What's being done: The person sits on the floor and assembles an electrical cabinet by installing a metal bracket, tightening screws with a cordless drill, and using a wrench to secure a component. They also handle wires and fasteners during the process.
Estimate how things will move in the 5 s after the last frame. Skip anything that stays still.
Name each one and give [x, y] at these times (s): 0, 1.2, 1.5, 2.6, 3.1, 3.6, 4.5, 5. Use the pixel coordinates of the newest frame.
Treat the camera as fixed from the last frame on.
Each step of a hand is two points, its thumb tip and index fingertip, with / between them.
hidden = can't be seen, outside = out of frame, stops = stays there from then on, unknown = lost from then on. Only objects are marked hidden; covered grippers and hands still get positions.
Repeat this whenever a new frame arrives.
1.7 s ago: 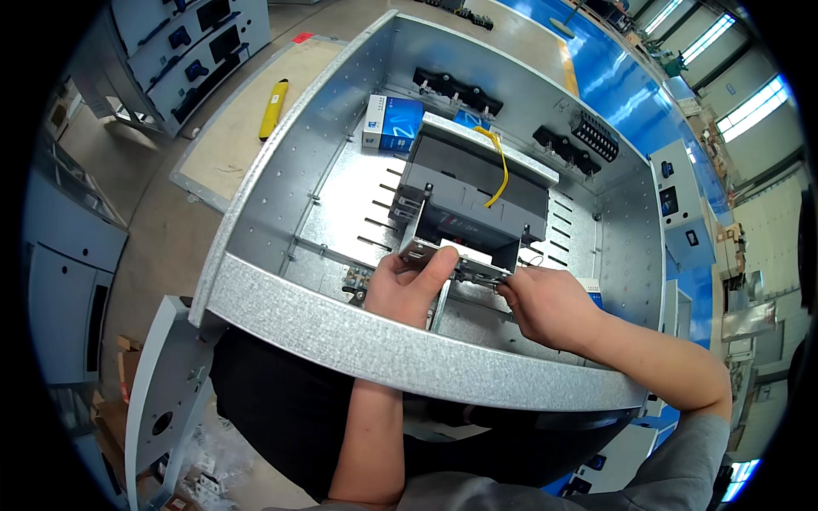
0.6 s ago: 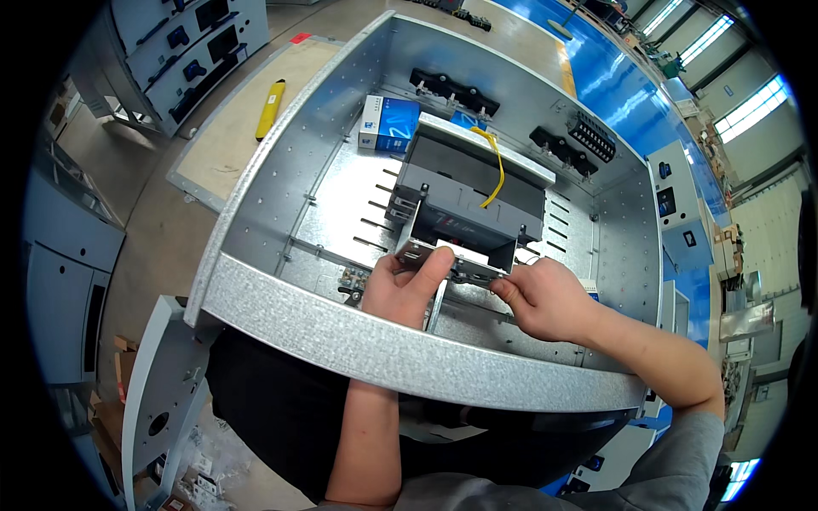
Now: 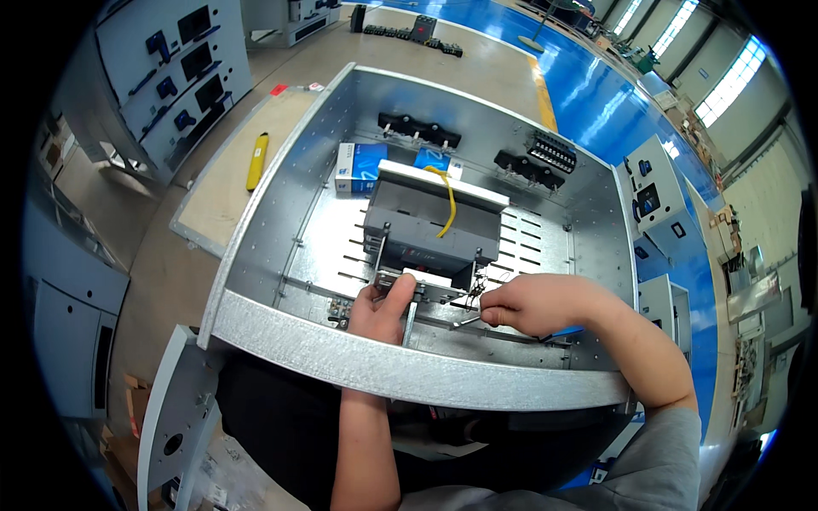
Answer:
grey circuit breaker with metal bracket and yellow wire: [435, 227] [429, 231] [433, 235] [437, 244] [435, 249] [443, 248] [445, 249] [450, 253]
small steel wrench: [470, 321] [511, 257] [511, 257] [511, 257] [511, 257] [511, 257] [511, 257] hidden
grey hinged cabinet door: [176, 422] [176, 422] [176, 422] [176, 422] [176, 422] [168, 419] [179, 440] [184, 459]
square metal operating shaft: [409, 323] [410, 301] [411, 300] [405, 350] [403, 352] [389, 348] stops
left hand: [403, 275]/[399, 288] [400, 310]/[405, 309] [383, 318]/[384, 306] [401, 389]/[393, 393] [394, 404]/[392, 402] unknown
right hand: [486, 314]/[494, 320] [461, 192]/[473, 195] [463, 190]/[476, 194] [470, 193]/[488, 199] [461, 196]/[473, 197] [455, 194]/[465, 196] [453, 199]/[461, 191] [465, 198]/[467, 196]

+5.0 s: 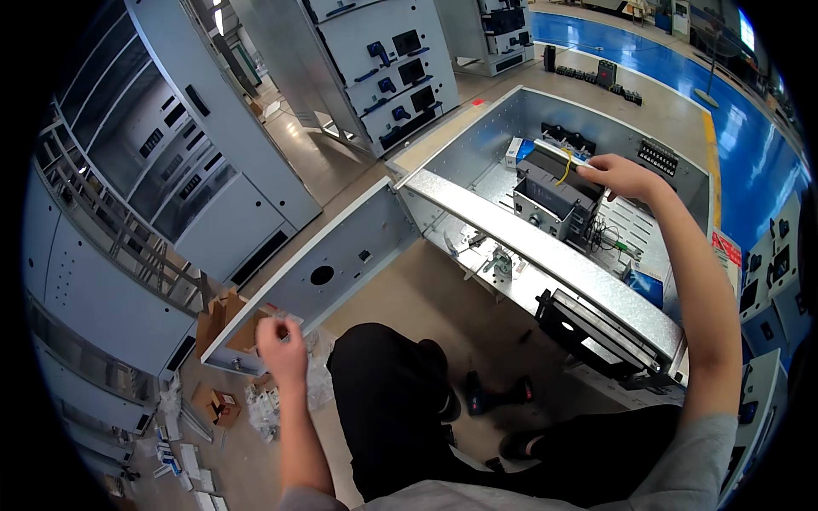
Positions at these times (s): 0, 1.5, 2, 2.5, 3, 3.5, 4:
thin black wires: [603, 238] [610, 235] [631, 192] [650, 165] [623, 227] [628, 178] [624, 147]
small green screwdriver: [622, 248] hidden hidden hidden hidden [664, 194] hidden
left hand: [291, 323]/[285, 327] [373, 314]/[369, 305] [415, 284]/[413, 278] [619, 200]/[612, 175] [627, 268]/[606, 271] [648, 182]/[630, 195] [649, 152]/[620, 170]
right hand: [579, 168]/[590, 180] [620, 231]/[621, 234] [637, 182]/[634, 184] [648, 146]/[649, 158] [631, 181]/[617, 184] [648, 187]/[638, 173] [700, 122]/[685, 123]

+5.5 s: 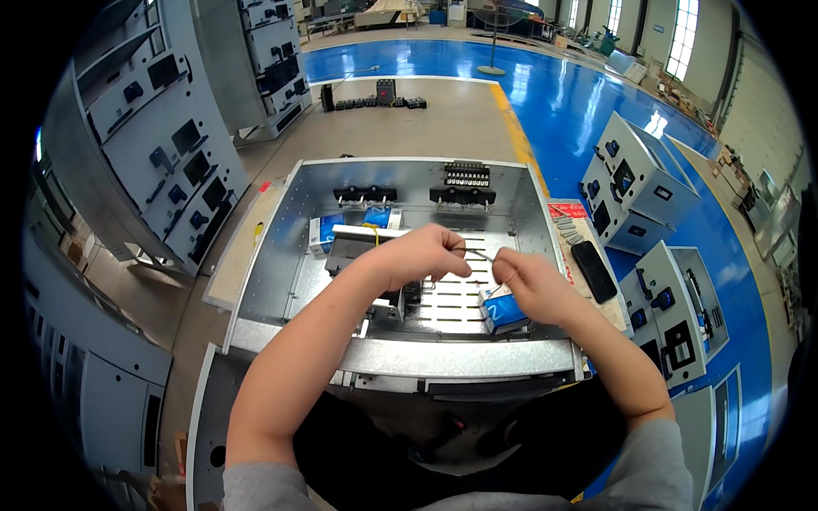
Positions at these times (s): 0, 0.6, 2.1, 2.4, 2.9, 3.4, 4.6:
grey circuit breaker with metal bracket and yellow wire: [358, 255] [358, 255] [373, 273] [373, 272] [362, 281] [362, 280] [369, 276]
thin black wires: [478, 255] [511, 239] [454, 340] stops
left hand: [470, 274]/[449, 266] [464, 289]/[471, 290] [346, 256]/[328, 256] [346, 256]/[325, 257] [337, 256]/[319, 255] [346, 255]/[342, 256] [352, 252]/[339, 262]
right hand: [493, 272]/[497, 276] [547, 210]/[546, 236] [437, 277]/[427, 267] [427, 278]/[427, 269] [433, 251]/[416, 255] [431, 256]/[426, 261] [429, 285]/[419, 272]

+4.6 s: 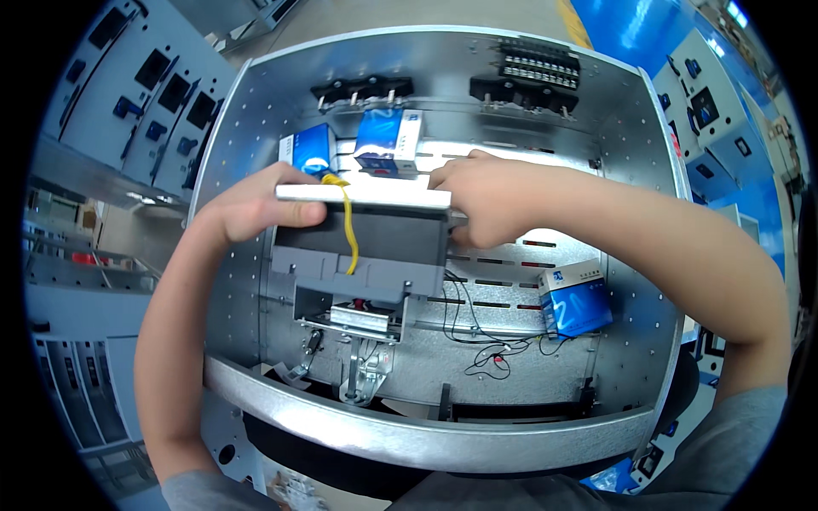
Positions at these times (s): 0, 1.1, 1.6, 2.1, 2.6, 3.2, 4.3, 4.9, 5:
grey circuit breaker with metal bracket and yellow wire: [360, 250] [398, 238] [396, 232] [377, 234] [343, 243] [353, 230] hidden hidden hidden
left hand: [326, 218]/[320, 211] [353, 218]/[336, 201] [348, 215]/[337, 201] [336, 219]/[336, 190] [309, 228]/[317, 201] [314, 217]/[302, 171] [363, 449]/[356, 442] [301, 419]/[297, 414] [300, 412]/[297, 408]
right hand: [463, 244]/[448, 215] [471, 236]/[448, 201] [477, 231]/[461, 195] [472, 196]/[444, 180] [445, 166]/[437, 168] [469, 102]/[478, 98] [684, 491]/[694, 468] outside outside

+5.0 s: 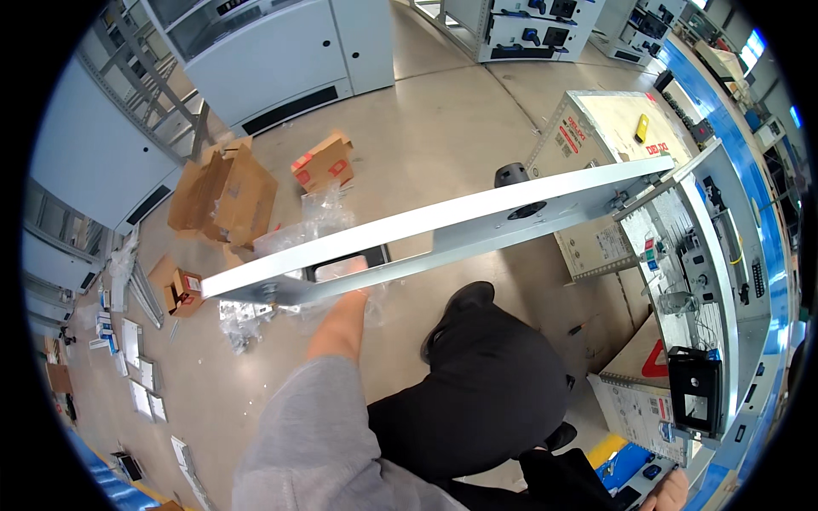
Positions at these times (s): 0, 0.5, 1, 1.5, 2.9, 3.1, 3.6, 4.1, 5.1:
clear plastic bag of fasteners: [328, 312] [328, 312] [328, 312] [328, 312] [359, 325] [357, 323] [356, 325] [356, 325] [338, 323]
left hand: [369, 261]/[367, 255] [356, 268]/[356, 270] [391, 328]/[383, 343] [424, 301]/[421, 294] [363, 326]/[360, 310] [364, 318]/[357, 306] [361, 313]/[356, 304] [360, 310]/[356, 308] [385, 371]/[390, 374]
right hand: [657, 493]/[654, 498] [645, 476]/[645, 486] [631, 458]/[639, 469] [612, 459]/[627, 467] [616, 457]/[630, 470] [617, 457]/[631, 469] [621, 455]/[633, 466] [620, 454]/[633, 464] [620, 441]/[638, 450]

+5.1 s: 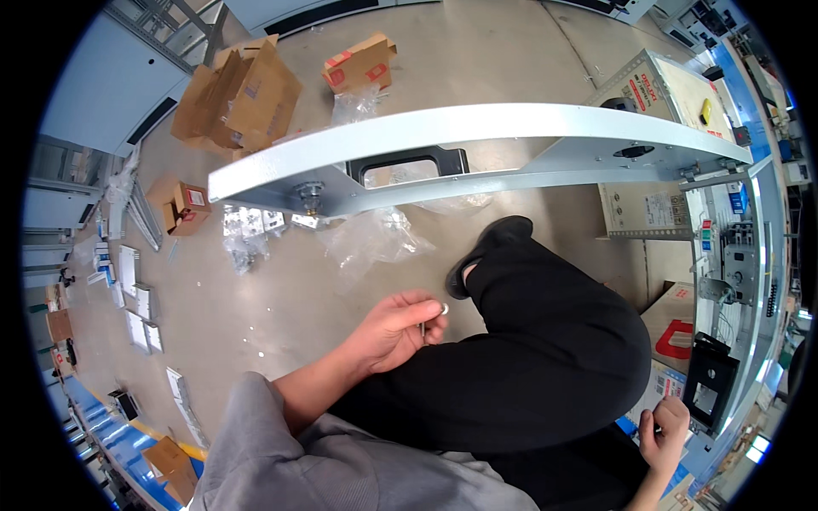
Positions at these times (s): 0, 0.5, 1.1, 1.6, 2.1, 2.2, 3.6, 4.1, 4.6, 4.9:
clear plastic bag of fasteners: [376, 239] [376, 239] [376, 239] [376, 239] [376, 239] [383, 239] [399, 232] [391, 234] [384, 236] [385, 237]
handful of screws and washers: [433, 318] [455, 340] [470, 346] [452, 331] hidden hidden hidden hidden hidden hidden
left hand: [431, 305]/[436, 310] [456, 339]/[485, 332] [477, 323]/[522, 308] [460, 305]/[493, 299] [325, 264]/[323, 267] [346, 257]/[342, 256] [394, 221]/[386, 221] [374, 225]/[379, 230] [391, 237]/[387, 228] [392, 237]/[387, 227]
right hand: [645, 416]/[659, 429] [646, 414]/[659, 429] [648, 416]/[660, 431] [648, 415]/[660, 428] [646, 417]/[657, 426] [644, 418]/[655, 429] [643, 420]/[656, 431] [648, 411]/[661, 423] [646, 405]/[658, 414] [644, 404]/[658, 410]

